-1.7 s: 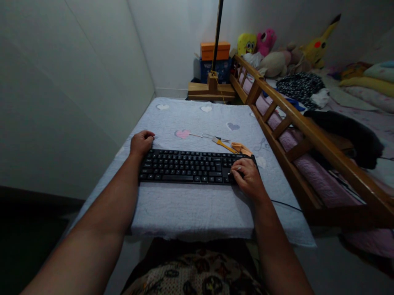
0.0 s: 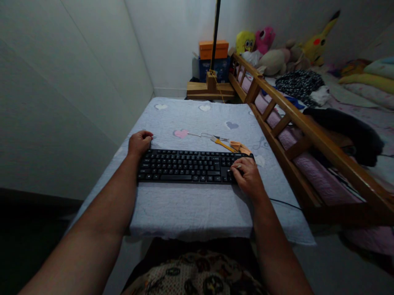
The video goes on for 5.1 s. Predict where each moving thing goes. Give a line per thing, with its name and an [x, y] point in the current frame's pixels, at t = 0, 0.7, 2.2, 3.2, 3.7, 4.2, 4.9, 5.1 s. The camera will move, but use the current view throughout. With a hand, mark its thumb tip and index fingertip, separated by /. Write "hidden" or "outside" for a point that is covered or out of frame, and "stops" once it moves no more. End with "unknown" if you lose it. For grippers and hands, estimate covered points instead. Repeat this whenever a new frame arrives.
cotton swab: [235, 170] [241, 169] [233, 169] [238, 173] [239, 175] [240, 178] [239, 174] [241, 174]
right hand: [232, 167]/[229, 171] [236, 168]/[234, 174] [231, 168]/[228, 173] [236, 171]/[234, 177] [237, 172]/[235, 178] [238, 175]/[236, 181] [238, 172]/[235, 177] [240, 172]/[237, 176]

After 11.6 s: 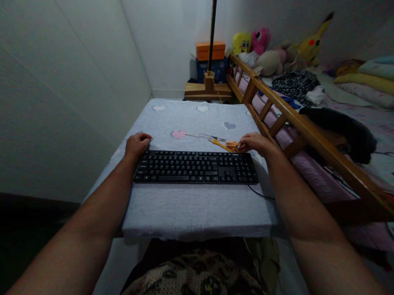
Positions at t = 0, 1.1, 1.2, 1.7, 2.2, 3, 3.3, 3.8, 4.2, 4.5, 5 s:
cotton swab: [239, 147] [231, 142] [232, 143] [241, 168] [237, 171] [236, 172] [237, 176] [238, 179] [237, 175] stops
right hand: [234, 145]/[240, 144] [227, 141]/[230, 141] [228, 140]/[231, 141] [239, 167]/[237, 171] [235, 170]/[231, 172] [235, 172]/[230, 174] [235, 175]/[231, 178] [236, 177]/[232, 181] [236, 173]/[231, 176] stops

